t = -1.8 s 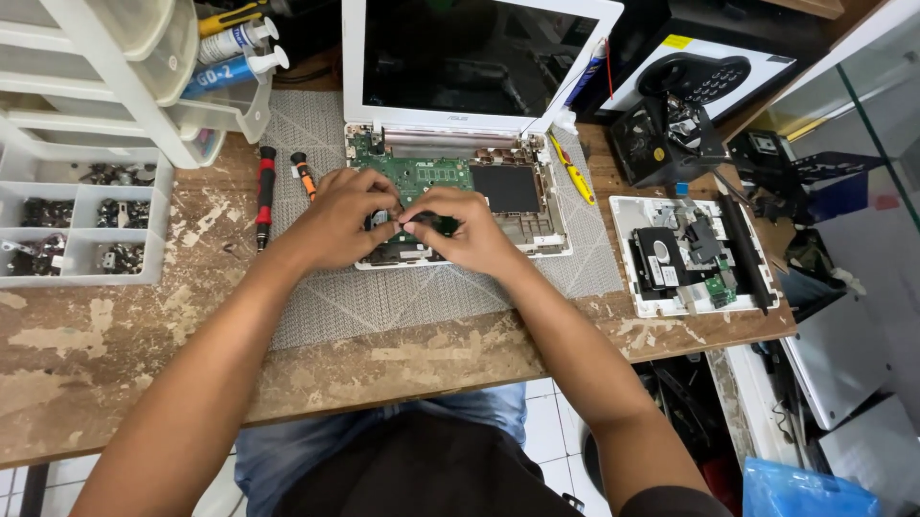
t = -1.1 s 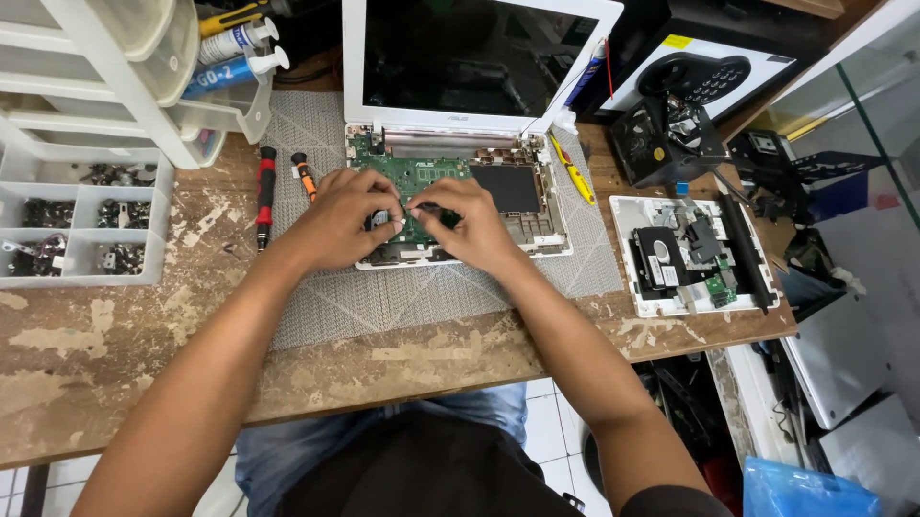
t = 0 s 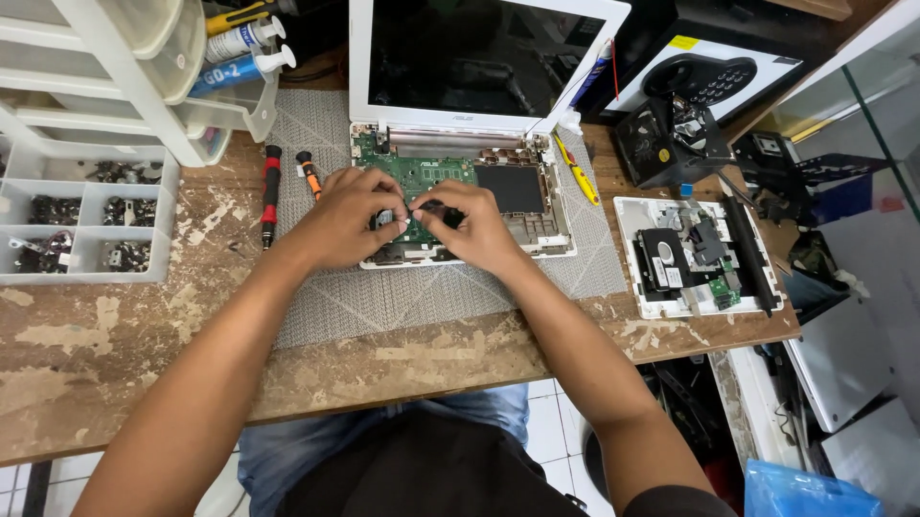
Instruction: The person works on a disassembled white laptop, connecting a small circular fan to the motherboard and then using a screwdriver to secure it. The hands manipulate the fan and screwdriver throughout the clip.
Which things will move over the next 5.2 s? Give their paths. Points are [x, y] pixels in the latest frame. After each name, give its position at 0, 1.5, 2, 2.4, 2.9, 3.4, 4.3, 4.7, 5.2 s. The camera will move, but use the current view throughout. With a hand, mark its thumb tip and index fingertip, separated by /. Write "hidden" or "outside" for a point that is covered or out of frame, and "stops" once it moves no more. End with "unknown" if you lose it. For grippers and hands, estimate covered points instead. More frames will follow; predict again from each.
right hand: [416, 212]/[407, 205] [418, 212]/[412, 210] [417, 213]/[414, 219] [416, 213]/[411, 216] [408, 222]/[401, 220] [412, 219]/[402, 214] [420, 213]/[409, 211] [418, 219]/[408, 215] [408, 230]/[398, 224]

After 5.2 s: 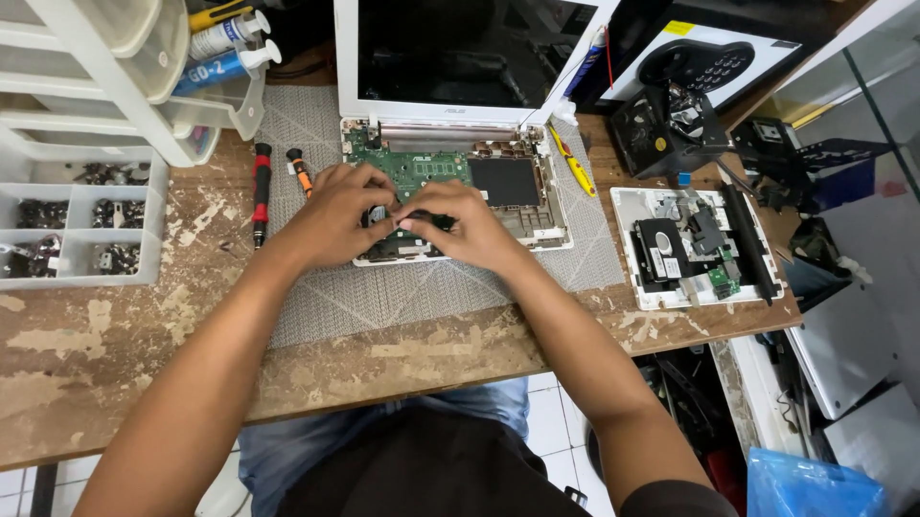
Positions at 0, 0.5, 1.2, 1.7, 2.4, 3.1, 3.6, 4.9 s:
right hand: [401, 226]/[391, 220] [408, 213]/[397, 208] [408, 205]/[398, 199] [411, 203]/[401, 197] [404, 221]/[395, 216] [412, 211]/[403, 209] stops

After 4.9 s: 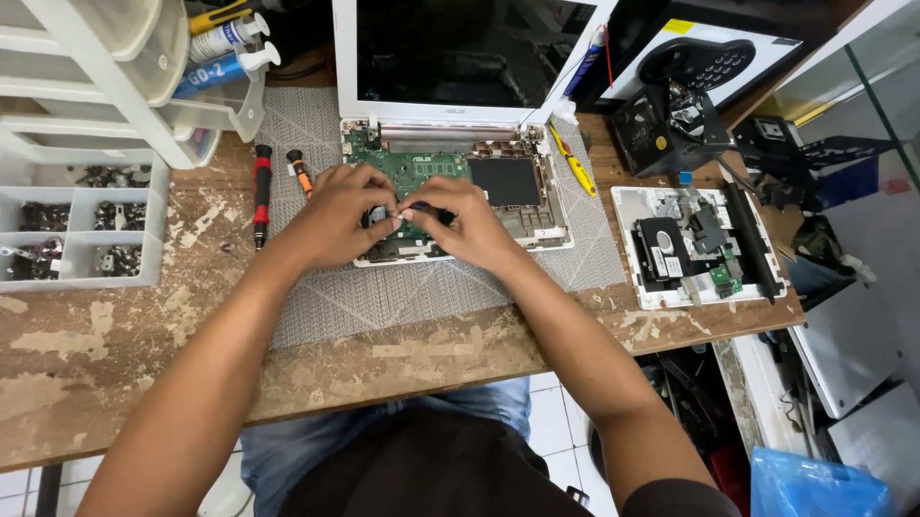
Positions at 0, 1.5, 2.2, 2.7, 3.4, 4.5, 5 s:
small black tape strip: hidden [357, 147] [332, 157] [315, 163] stops
left hand: [393, 228]/[389, 225] [357, 157]/[356, 153] [363, 181]/[361, 184] [393, 234]/[393, 225] stops
right hand: [407, 214]/[397, 210] [416, 202]/[417, 146] [410, 229]/[398, 226] [407, 233]/[396, 227] [400, 233]/[392, 228] [406, 230]/[397, 223] [411, 238]/[399, 230]

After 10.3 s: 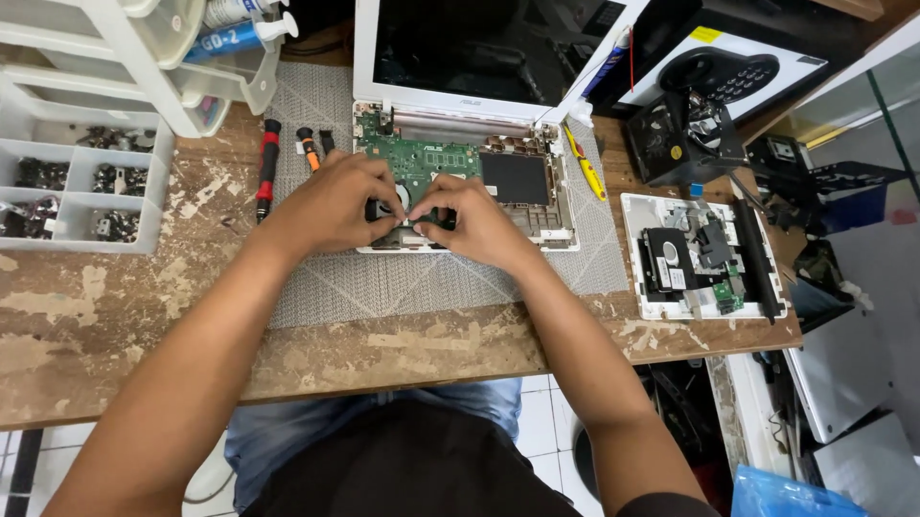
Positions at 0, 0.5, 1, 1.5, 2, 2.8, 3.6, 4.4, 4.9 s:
right hand: [420, 232]/[409, 221] [419, 232]/[409, 219] [418, 232]/[409, 220] [418, 233]/[412, 222] [425, 218]/[420, 206] [415, 216]/[403, 161] [410, 221]/[406, 217] stops

